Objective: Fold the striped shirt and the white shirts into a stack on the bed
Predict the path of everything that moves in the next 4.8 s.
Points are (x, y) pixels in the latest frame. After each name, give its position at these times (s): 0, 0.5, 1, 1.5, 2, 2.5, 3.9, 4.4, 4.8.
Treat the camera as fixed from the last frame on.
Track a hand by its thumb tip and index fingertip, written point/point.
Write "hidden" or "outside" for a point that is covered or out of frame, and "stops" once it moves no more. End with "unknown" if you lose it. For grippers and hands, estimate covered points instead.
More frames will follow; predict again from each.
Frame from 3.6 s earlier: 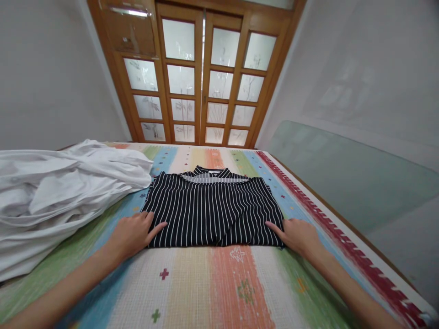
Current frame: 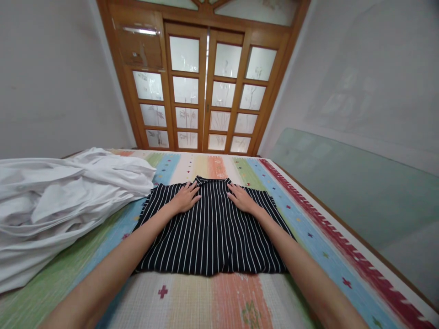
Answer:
black striped shirt: (211, 226) (211, 227) (211, 224) (211, 224) (211, 224) (211, 224) (209, 224) (213, 225) (239, 234)
left hand: (199, 196)/(199, 188) (180, 191)/(180, 185) (156, 200)/(151, 204) (148, 201)/(152, 200) (152, 221)/(139, 225) (149, 223)/(139, 224) (214, 270)/(219, 243) (235, 284)/(239, 250) (221, 257)/(220, 244)
right hand: (227, 194)/(227, 186) (248, 196)/(246, 191) (268, 205)/(274, 209) (276, 208)/(278, 208) (271, 226)/(287, 234) (279, 227)/(289, 232) (226, 217)/(222, 202) (202, 206)/(200, 195) (229, 200)/(233, 193)

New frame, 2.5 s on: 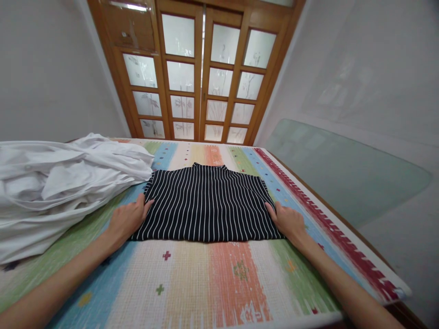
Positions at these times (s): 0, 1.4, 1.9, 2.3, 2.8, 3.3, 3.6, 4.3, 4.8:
black striped shirt: (208, 204) (206, 203) (210, 205) (233, 212) (221, 214) (221, 214) (222, 213) (220, 213) (219, 207)
left hand: (151, 203)/(141, 205) (211, 238)/(215, 218) (228, 248)/(232, 224) (216, 228)/(216, 220) (186, 203)/(186, 203) (189, 186)/(184, 187) (192, 188)/(189, 175) (190, 193)/(191, 186) (188, 182)/(186, 180)
right hand: (268, 206)/(277, 211) (221, 197)/(217, 186) (199, 189)/(198, 181) (224, 184)/(228, 179) (253, 183)/(256, 180) (251, 185)/(257, 188) (247, 189)/(251, 182) (247, 196)/(244, 185) (252, 182)/(253, 178)

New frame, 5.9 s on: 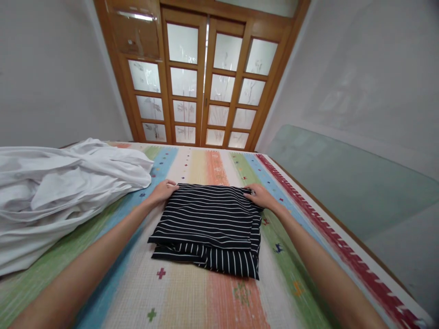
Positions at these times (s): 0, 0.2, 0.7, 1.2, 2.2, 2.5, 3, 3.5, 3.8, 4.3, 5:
black striped shirt: (211, 224) (212, 225) (213, 223) (211, 230) (211, 228) (213, 229) (235, 218) (247, 211) (254, 211) (258, 204) (268, 185)
left hand: (180, 187)/(176, 187) (186, 194)/(184, 188) (188, 257)/(192, 245) (184, 260)/(183, 274) (192, 208)/(196, 193) (186, 216)/(190, 195) (198, 231)/(204, 225) (200, 237)/(205, 241) (197, 231)/(202, 232) stops
right hand: (245, 195)/(242, 190) (247, 198)/(243, 191) (231, 239)/(226, 224) (234, 276)/(236, 281) (219, 281)/(198, 266) (248, 267)/(226, 258) (251, 213)/(246, 203) (254, 235)/(247, 214) (254, 209)/(252, 200) (243, 198)/(251, 188) (256, 182)/(259, 175)

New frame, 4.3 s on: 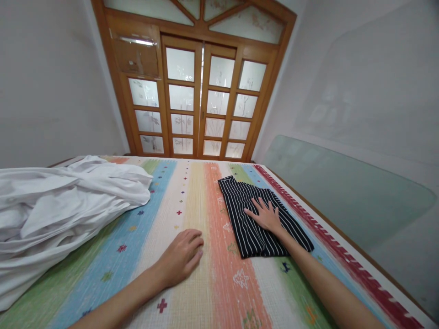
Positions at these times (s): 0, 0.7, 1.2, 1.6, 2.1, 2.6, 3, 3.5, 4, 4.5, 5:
black striped shirt: (261, 218) (267, 196) (267, 195) (273, 202) stops
white shirt: (78, 200) (78, 200) (78, 200) (78, 200) (60, 202) (79, 187) (192, 245) (196, 248) (205, 247) (211, 242) (192, 242)
left hand: (199, 251)/(204, 249) (198, 252)/(204, 248) (199, 252)/(204, 249) (191, 244)/(197, 239) (90, 186)/(56, 179) (119, 144)/(101, 148) (209, 250)/(211, 239) (167, 278)/(177, 271) (187, 263)/(211, 250) (180, 221)/(185, 222) (159, 169)/(154, 173)
right hand: (244, 211)/(252, 200) (256, 194)/(258, 185) (247, 210)/(245, 196) (252, 221)/(251, 204) (252, 223)/(251, 205) (238, 208)/(231, 201) (220, 214)/(215, 204) (240, 195)/(239, 191) (227, 215)/(225, 193) (214, 263)/(212, 260) (228, 217)/(229, 215)

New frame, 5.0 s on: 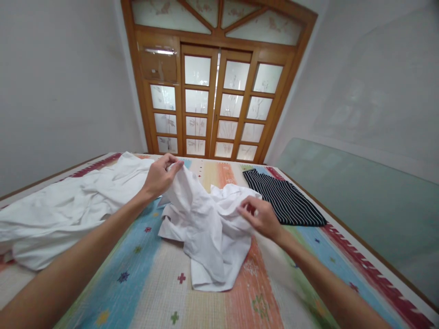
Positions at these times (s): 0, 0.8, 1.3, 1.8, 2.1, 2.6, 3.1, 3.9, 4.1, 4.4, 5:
white shirt: (209, 227) (191, 197) (200, 199) (207, 225) (212, 245) (210, 238) (209, 242) (218, 223) (215, 227) (212, 217) (210, 230)
left hand: (183, 163)/(179, 166) (144, 152)/(128, 141) (188, 221)/(189, 205) (191, 226)/(190, 209) (189, 189)/(187, 187) (192, 194)/(189, 192) (175, 200)/(178, 196) (171, 170)/(175, 166) (167, 174)/(171, 170) (179, 156)/(176, 161) (198, 186)/(199, 188)
right hand: (241, 209)/(242, 208) (245, 210)/(243, 196) (247, 188)/(244, 192) (259, 255)/(267, 263) (228, 237)/(231, 243) (215, 191)/(212, 188) (221, 191)/(221, 191) (269, 169)/(275, 170) (274, 184)/(279, 179) (246, 168)/(249, 167) (208, 187)/(207, 185)

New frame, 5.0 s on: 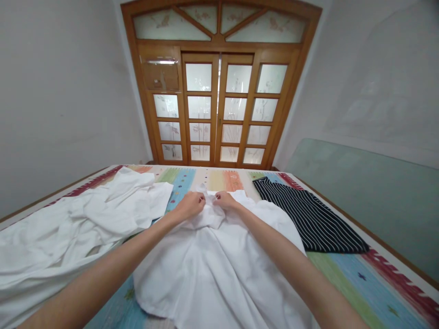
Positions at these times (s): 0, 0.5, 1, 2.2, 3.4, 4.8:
white shirt: (219, 260) (220, 264) (223, 263) (218, 261) (219, 261) (224, 233)
left hand: (202, 203)/(204, 206) (181, 218)/(183, 213) (191, 210)/(190, 214) (196, 204)/(200, 204) (195, 186)/(203, 188) (206, 177)/(205, 173)
right hand: (214, 203)/(213, 200) (211, 211)/(206, 206) (216, 206)/(211, 205) (230, 203)/(230, 202) (223, 198)/(225, 200) (245, 178)/(243, 177)

